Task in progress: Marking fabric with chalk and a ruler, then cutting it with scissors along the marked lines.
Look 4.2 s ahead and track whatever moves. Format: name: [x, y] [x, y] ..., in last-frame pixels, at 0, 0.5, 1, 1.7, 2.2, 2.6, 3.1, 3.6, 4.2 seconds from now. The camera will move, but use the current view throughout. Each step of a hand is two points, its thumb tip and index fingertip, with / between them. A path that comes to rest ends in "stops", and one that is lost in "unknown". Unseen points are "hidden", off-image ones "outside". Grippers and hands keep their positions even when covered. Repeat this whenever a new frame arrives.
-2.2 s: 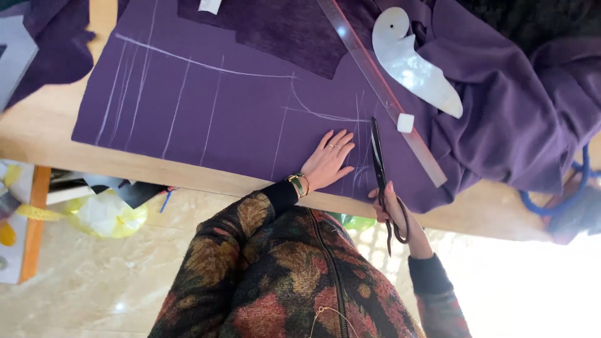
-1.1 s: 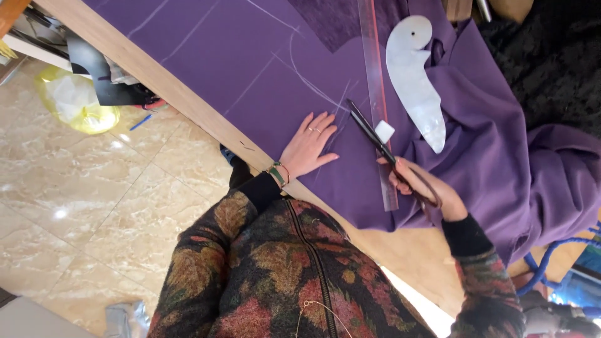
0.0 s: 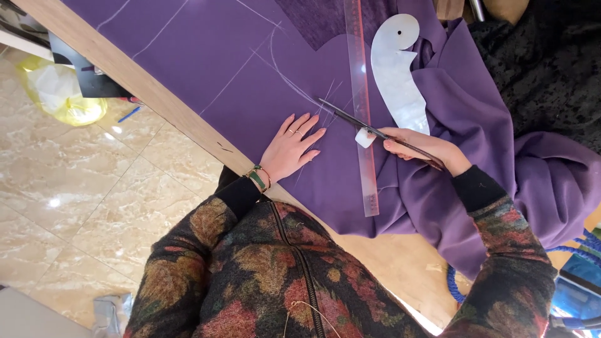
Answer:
large tailor's scissors: [379, 134] [375, 133] [367, 129] [355, 125] [346, 127] [332, 119] [315, 116] [296, 113] [284, 109]
left hand: [319, 149]/[326, 129] [320, 149]/[326, 128] [321, 151]/[327, 128] [321, 151]/[327, 128] [320, 151]/[326, 128] [321, 153]/[325, 127] [308, 169]/[321, 135] [286, 173]/[307, 145] [282, 170]/[310, 144]
right hand: [382, 143]/[369, 141] [376, 139]/[390, 151] [363, 134]/[374, 145] [350, 128]/[363, 141] [341, 129]/[355, 144] [328, 122]/[340, 141] [311, 116]/[316, 136] [292, 107]/[298, 138] [279, 100]/[281, 131]

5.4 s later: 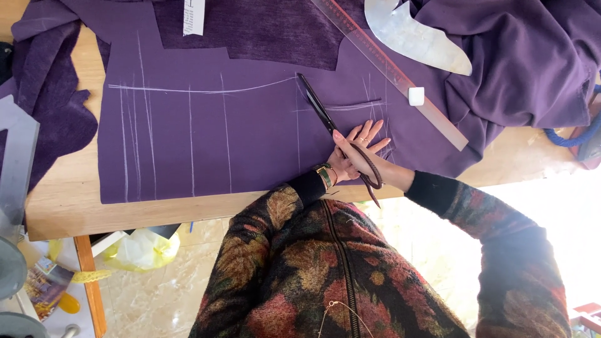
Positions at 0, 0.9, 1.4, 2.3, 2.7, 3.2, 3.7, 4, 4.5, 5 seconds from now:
large tailor's scissors: [336, 135] [331, 133] [333, 129] [357, 124] [369, 98] [367, 60] [365, 48] [361, 52] [356, 55] [350, 56]
left hand: [347, 125]/[374, 119] [324, 129]/[364, 122] [344, 161]/[362, 121] [356, 162]/[353, 146] [346, 118]/[320, 92] stops
right hand: [396, 152]/[401, 162] [411, 165]/[418, 168] [329, 121]/[344, 124] [360, 112]/[353, 140] [376, 90]/[363, 107] [376, 53]/[362, 67] [376, 40]/[366, 61] [373, 45]/[362, 63] [361, 54]/[367, 64] [352, 57]/[363, 64]

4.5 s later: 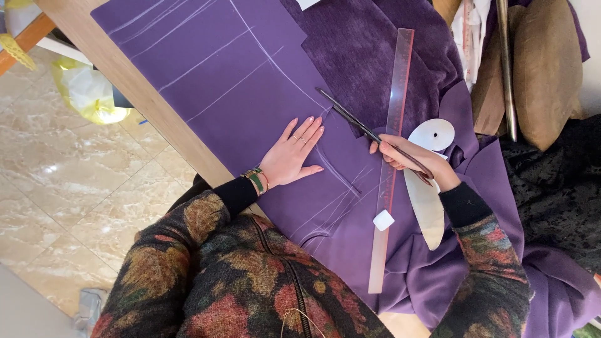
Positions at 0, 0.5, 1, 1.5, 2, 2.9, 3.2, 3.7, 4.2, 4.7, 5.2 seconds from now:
large tailor's scissors: [375, 138] [370, 133] [356, 125] [341, 113] [334, 108] [309, 85] [304, 85] [287, 69] [272, 53] [263, 44] [258, 28]
right hand: [378, 141]/[375, 154] [371, 135]/[372, 150] [355, 125]/[361, 143] [341, 112]/[343, 131] [333, 107]/[338, 123] [309, 86]/[310, 97] [303, 84]/[310, 106] [283, 65]/[293, 89] [264, 47]/[277, 76] [255, 36]/[269, 69] [250, 25]/[264, 57]

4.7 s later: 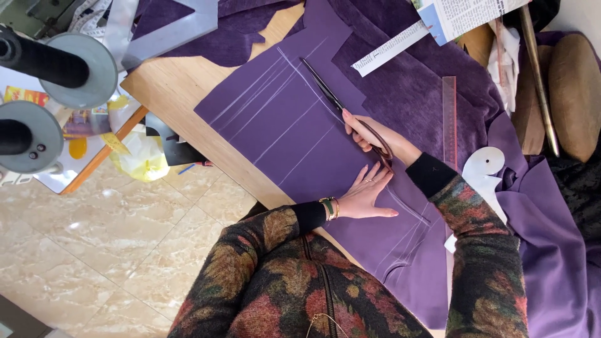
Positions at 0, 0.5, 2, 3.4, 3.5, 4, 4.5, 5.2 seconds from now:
large tailor's scissors: [345, 113] [336, 99] [391, 94] [435, 251] [432, 251] [415, 234] [435, 240] [501, 234]
chalk-marked purple fabric panel: [319, 165] [319, 165] [319, 165] [319, 165] [319, 165] [319, 165] [323, 168] [366, 183]
large rumpled purple fabric: [540, 211] [540, 211] [536, 217] [547, 277] stops
left hand: [397, 216]/[392, 173] [396, 214]/[393, 173] [396, 218]/[393, 175] [368, 222]/[375, 194] [367, 222]/[375, 193] [368, 222]/[375, 193] [370, 221]/[374, 192] [414, 227]/[411, 196]
right hand: [341, 109]/[348, 131] [331, 99]/[340, 120] [380, 100]/[391, 108] [422, 249]/[429, 258] [419, 250]/[427, 258] [399, 237]/[411, 242] [420, 246]/[431, 246] [485, 241]/[498, 243]

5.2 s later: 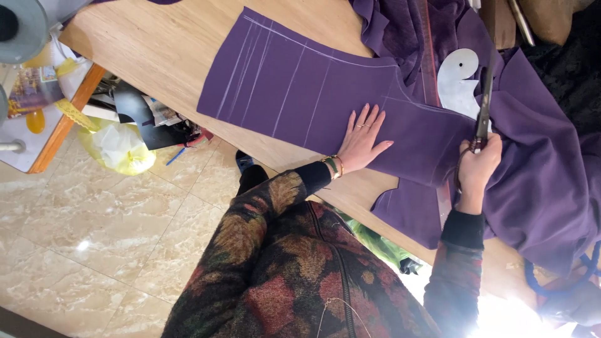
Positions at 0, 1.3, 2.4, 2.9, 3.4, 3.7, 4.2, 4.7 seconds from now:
large tailor's scissors: [482, 131] [304, 145] [295, 143] [296, 140] [297, 141] [297, 141] [296, 143] [268, 173]
chalk-marked purple fabric panel: [336, 108] [331, 91] [335, 96] stops
left hand: [391, 141]/[384, 111] [226, 61]/[227, 26] [239, 73]/[249, 54] [241, 73]/[251, 54] stops
right hand: [468, 143]/[481, 141] [286, 143]/[298, 152] [282, 141]/[295, 149] [283, 140]/[294, 148] [284, 141]/[296, 149] [284, 143]/[296, 150] [282, 142]/[295, 150] [252, 177]/[259, 176]

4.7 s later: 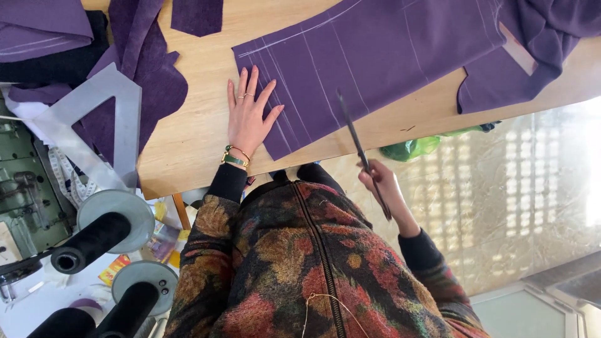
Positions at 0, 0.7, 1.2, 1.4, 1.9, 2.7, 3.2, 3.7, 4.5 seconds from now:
large tailor's scissors: [363, 160] [336, 168] [335, 165] [338, 164] [336, 160] [335, 160] [373, 193] [352, 167] [353, 160]
left hand: [284, 104]/[275, 80] [280, 104]/[271, 79] [271, 83]/[265, 69] [265, 70]/[267, 58] [259, 66]/[265, 52] [259, 68]/[269, 57] [272, 68]/[271, 53] [284, 82]/[273, 54] [284, 82]/[274, 53]
right hand: [356, 174]/[357, 168] [337, 186]/[336, 178] [334, 187]/[332, 180] [335, 183]/[334, 179] [333, 181]/[333, 176] [331, 180]/[331, 175] [380, 205]/[363, 203] [353, 176]/[342, 172] [357, 168]/[342, 166]

